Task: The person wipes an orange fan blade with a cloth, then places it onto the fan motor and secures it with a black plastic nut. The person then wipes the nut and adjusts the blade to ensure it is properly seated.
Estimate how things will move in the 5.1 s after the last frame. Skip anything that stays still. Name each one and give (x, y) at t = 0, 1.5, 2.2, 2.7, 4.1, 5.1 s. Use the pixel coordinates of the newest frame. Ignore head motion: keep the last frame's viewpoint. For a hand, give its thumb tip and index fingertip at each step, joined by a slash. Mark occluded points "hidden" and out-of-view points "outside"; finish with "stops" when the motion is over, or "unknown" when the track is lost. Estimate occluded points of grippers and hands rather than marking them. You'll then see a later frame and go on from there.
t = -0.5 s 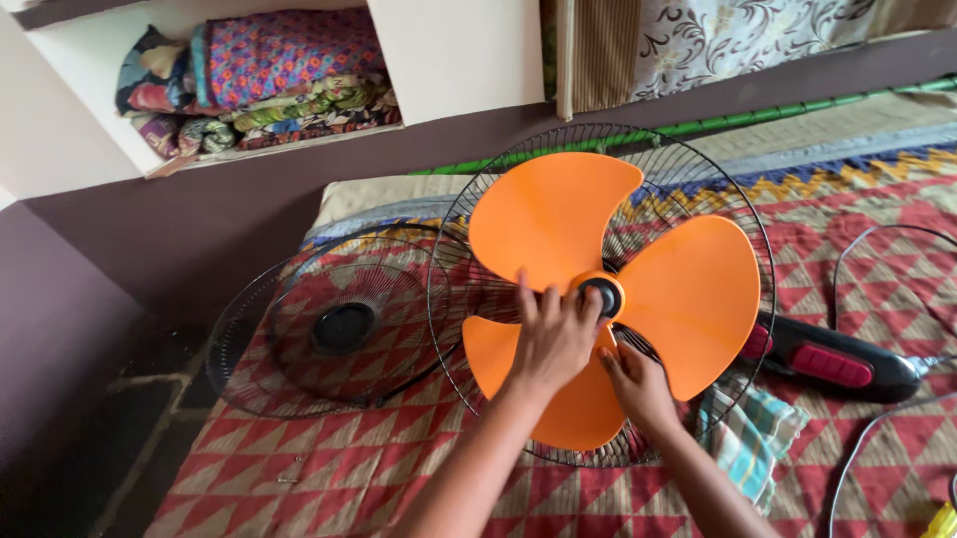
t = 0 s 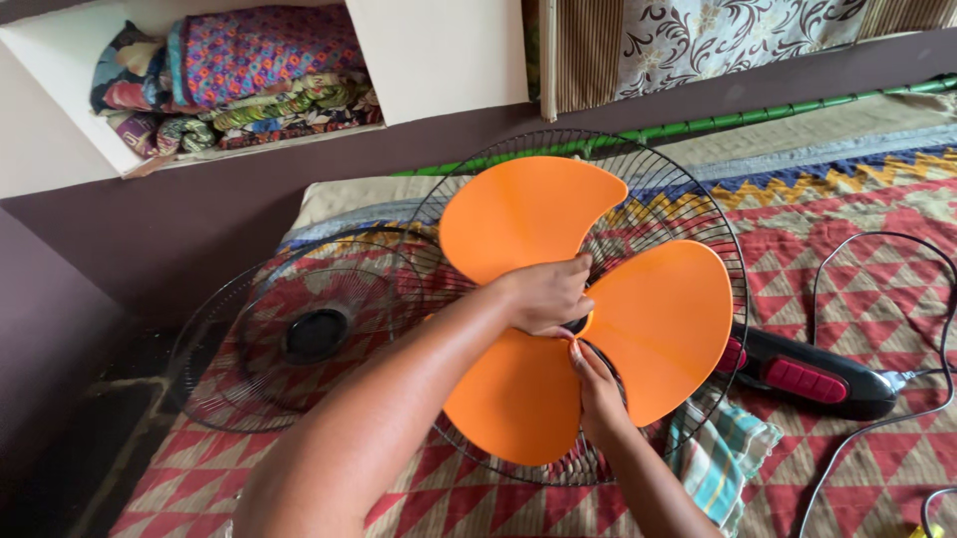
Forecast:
black plastic blade nut: (573, 314) hidden hidden hidden (548, 307) (545, 313)
orange three-blade fan propeller: (568, 306) (563, 319) (571, 317) (569, 315) (544, 310) (544, 312)
left hand: (570, 337)/(569, 293) (589, 296)/(557, 313) (582, 342)/(550, 328) (590, 310)/(555, 314) (562, 366)/(518, 323) (553, 366)/(519, 316)
right hand: (577, 351)/(558, 341) (584, 349)/(568, 343) (588, 353)/(566, 348) (590, 346)/(569, 340) (532, 312)/(569, 304) (541, 330)/(565, 312)

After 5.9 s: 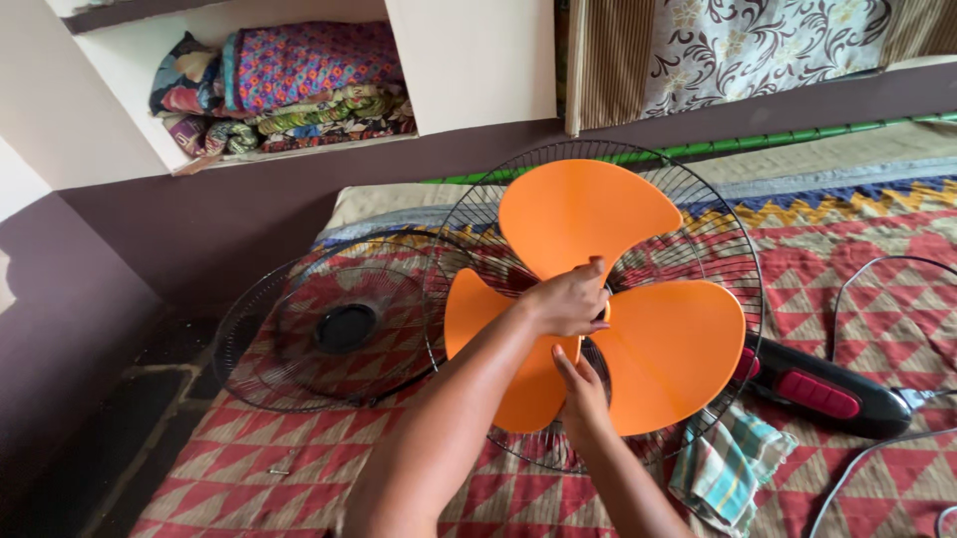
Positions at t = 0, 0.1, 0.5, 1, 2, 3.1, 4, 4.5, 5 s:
black plastic blade nut: (597, 308) (596, 307) hidden hidden (568, 290) (588, 273) stops
orange three-blade fan propeller: (589, 308) (588, 307) (590, 310) (588, 308) (569, 290) (588, 274) stops
black fan body with rear wire guard: (598, 312) (598, 312) (598, 312) (598, 312) (598, 312) (598, 312) (599, 292) (607, 269) (615, 266)
left hand: (609, 327)/(578, 288) (609, 329)/(577, 293) (605, 306)/(573, 305) (594, 298)/(574, 310) (587, 391)/(540, 333) (472, 395)/(416, 370) (451, 331)/(443, 323) (456, 295)/(463, 294) (478, 295)/(474, 296)
right hand: (562, 356)/(553, 352) (571, 348)/(560, 342) (571, 345)/(563, 334) (572, 345)/(565, 337) (553, 287)/(583, 287) (748, 314)/(776, 311) (744, 346)/(756, 332) (717, 357)/(758, 327) (710, 356)/(757, 329)

